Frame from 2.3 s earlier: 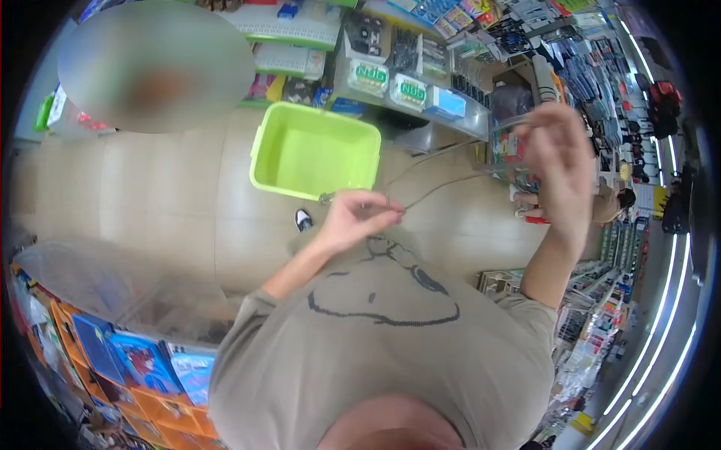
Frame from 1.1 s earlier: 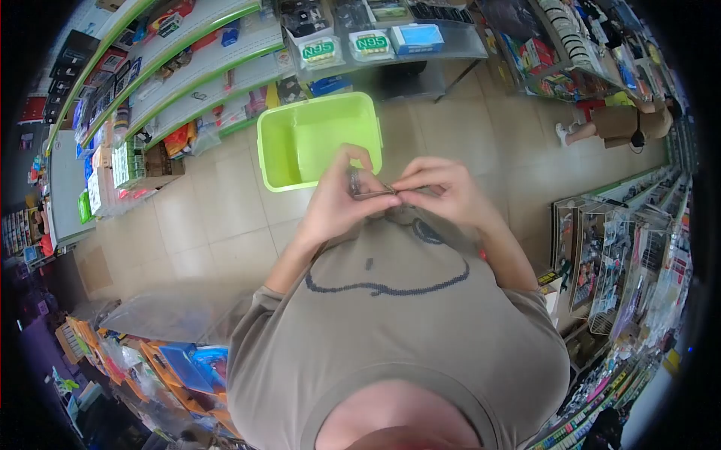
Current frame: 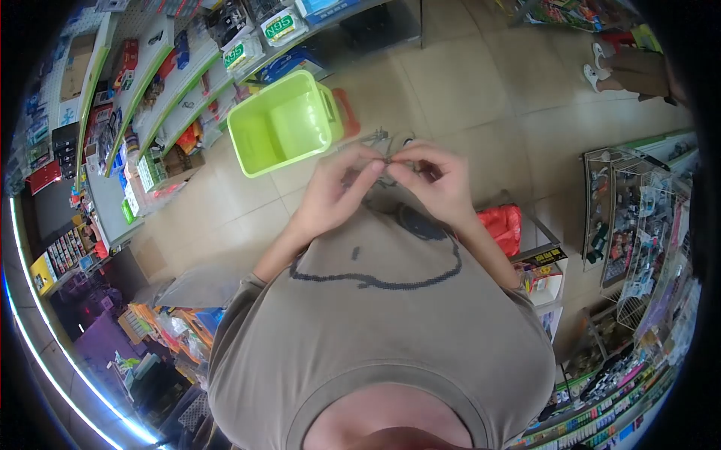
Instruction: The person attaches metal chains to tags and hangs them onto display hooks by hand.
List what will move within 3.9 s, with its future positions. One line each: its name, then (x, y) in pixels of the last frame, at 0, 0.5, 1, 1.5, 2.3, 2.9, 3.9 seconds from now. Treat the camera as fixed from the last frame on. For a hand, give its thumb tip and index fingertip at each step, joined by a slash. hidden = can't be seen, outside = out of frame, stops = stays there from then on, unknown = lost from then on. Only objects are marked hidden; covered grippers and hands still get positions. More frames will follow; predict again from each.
thin metal necklace chain: (386, 157) (430, 152) (425, 135) (328, 26) (262, 16) (264, 12) outside
rectangular metal tag: hidden hidden hidden (311, 37) (250, 30) (255, 20) hidden
left hand: (378, 164)/(381, 163) (425, 162)/(421, 154) (416, 133)/(414, 135) (314, 32)/(324, 38) (257, 21)/(266, 23) (252, 18)/(257, 22) (247, 8)/(248, 11)
right hand: (396, 171)/(395, 163) (433, 163)/(433, 156) (431, 143)/(429, 137) (339, 40)/(336, 20) (279, 20)/(259, 10) (270, 19)/(271, 10) (267, 4)/outside

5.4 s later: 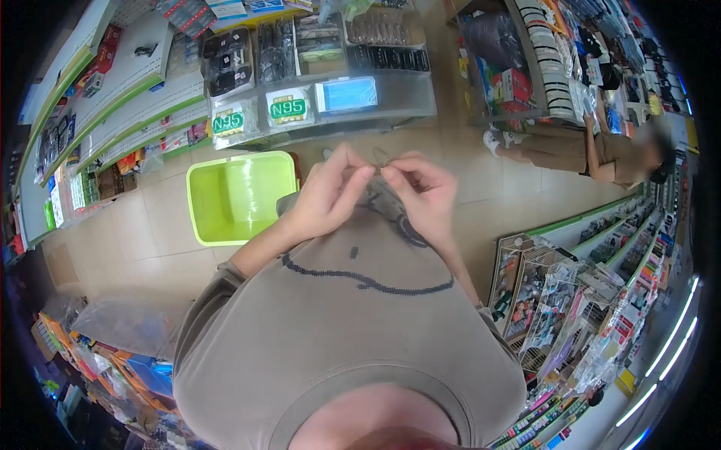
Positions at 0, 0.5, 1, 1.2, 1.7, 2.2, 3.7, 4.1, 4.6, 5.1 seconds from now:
thin metal necklace chain: (381, 161) (383, 156) (388, 161) (387, 160) (380, 166) (382, 199) (384, 182) (378, 181) (388, 187) (380, 162)
rectangular metal tag: hidden hidden hidden hidden (362, 172) (360, 193) hidden hidden hidden (354, 159)
left hand: (366, 171)/(363, 168) (370, 167)/(363, 165) (373, 170)/(368, 168) (372, 171)/(365, 171) (366, 167)/(365, 172) (370, 194)/(367, 198) (361, 160)/(362, 169) (359, 163)/(358, 174) (364, 158)/(370, 165) (364, 154)/(360, 163)
right hand: (387, 174)/(386, 168) (389, 166)/(388, 160) (389, 171)/(391, 162) (388, 172)/(389, 163) (382, 177)/(384, 169) (388, 204)/(390, 191) (376, 186)/(373, 186) (378, 185)/(370, 186) (372, 184)/(375, 166) (381, 170)/(383, 161)

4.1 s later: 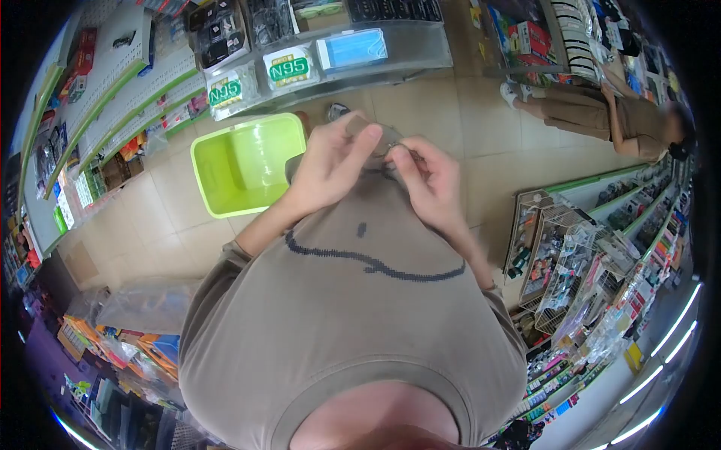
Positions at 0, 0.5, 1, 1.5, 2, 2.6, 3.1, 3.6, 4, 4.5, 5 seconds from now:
thin metal necklace chain: (397, 148) (409, 157) (399, 128) (403, 129) (405, 133) (406, 145) (410, 148) (411, 160) (404, 190) (394, 212) (410, 207)
rectangular metal tag: hidden hidden (367, 126) (363, 127) (363, 130) (362, 137) (366, 139) (371, 147) (369, 186) (360, 210) (381, 203)
left hand: (373, 130)/(372, 141) (378, 124)/(386, 131) (378, 120)/(374, 130) (376, 118)/(371, 134) (378, 121)/(371, 136) (375, 125)/(369, 143) (380, 130)/(374, 147) (379, 137)/(375, 155) (377, 172)/(375, 189) (373, 206)/(369, 211) (391, 197)/(382, 206)
right hand: (397, 154)/(388, 155) (390, 154)/(392, 133) (400, 137)/(401, 127) (396, 137)/(397, 124) (395, 137)/(395, 128) (384, 153)/(396, 136) (386, 155)/(397, 137) (386, 161)/(401, 150) (396, 197)/(399, 182) (391, 217)/(391, 205) (407, 212)/(408, 203)

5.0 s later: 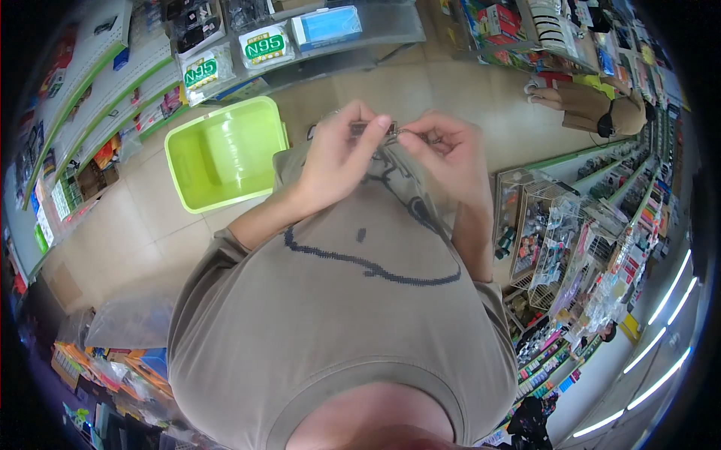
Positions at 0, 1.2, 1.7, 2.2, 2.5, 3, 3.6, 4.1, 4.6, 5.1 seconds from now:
thin metal necklace chain: (404, 133) (532, 110) (536, 105) (504, 44) outside outside outside outside outside outside
rectangular metal tag: (373, 129) (521, 104) (523, 95) (484, 30) outside outside outside outside outside outside
left hand: (385, 120)/(374, 135) (524, 107)/(513, 114) (525, 92)/(517, 102) (481, 23)/(478, 37) outside outside outside outside outside outside
right hand: (403, 138)/(402, 132) (526, 112)/(522, 111) (530, 104)/(526, 102) (500, 39)/(494, 35) (462, 3)/outside outside outside outside outside outside

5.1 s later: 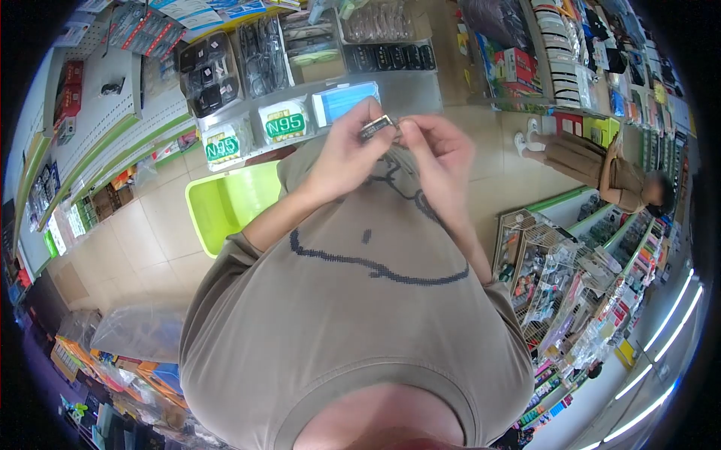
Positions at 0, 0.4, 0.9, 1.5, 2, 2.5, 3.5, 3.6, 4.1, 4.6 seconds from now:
thin metal necklace chain: (402, 130) (420, 122) (482, 125) (452, 114) (415, 117) (487, 102) (525, 85) (537, 72) outside hidden
rectangular metal tag: (375, 126) (339, 106) (343, 102) (324, 110) (298, 98) (343, 103) (374, 119) (385, 119) hidden hidden
left hand: (392, 127)/(383, 133) (354, 102)/(354, 113) (348, 101)/(354, 116) (319, 106)/(322, 118) (291, 95)/(302, 104) (337, 104)/(348, 112) (366, 118)/(372, 108) (369, 116)/(379, 106) (373, 109)/(384, 104) (370, 109)/(377, 99)
right hand: (406, 127)/(402, 120) (462, 130)/(476, 109) (601, 150)/(609, 115) (552, 105)/(553, 85) (529, 145)/(524, 129) (643, 122)/(629, 89) unknown

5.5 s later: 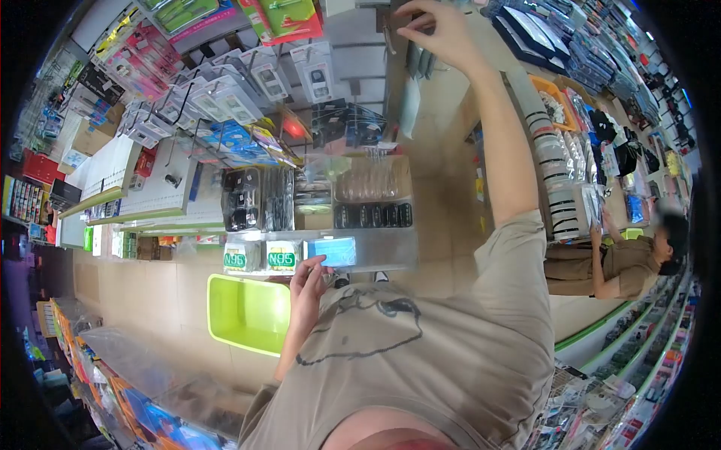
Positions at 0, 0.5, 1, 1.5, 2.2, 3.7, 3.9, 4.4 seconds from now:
thick silver chain: hidden (366, 287) (420, 259) (418, 258) (514, 218) (443, 104) (419, 68) (395, 62)
left hand: (317, 266)/(322, 257) (325, 296)/(361, 249) (385, 254)/(416, 215) (405, 257)/(417, 222) (406, 257)/(391, 225) (392, 256)/(400, 252) (388, 263)/(394, 255) (375, 273)/(381, 261)
right hand: (408, 27)/(404, 13) (413, 221)/(407, 223) (430, 262)/(432, 252) (424, 262)/(421, 256) (536, 208)/(523, 209) (449, 85)/(451, 70) (421, 65)/(424, 50) (388, 58)/(400, 40)

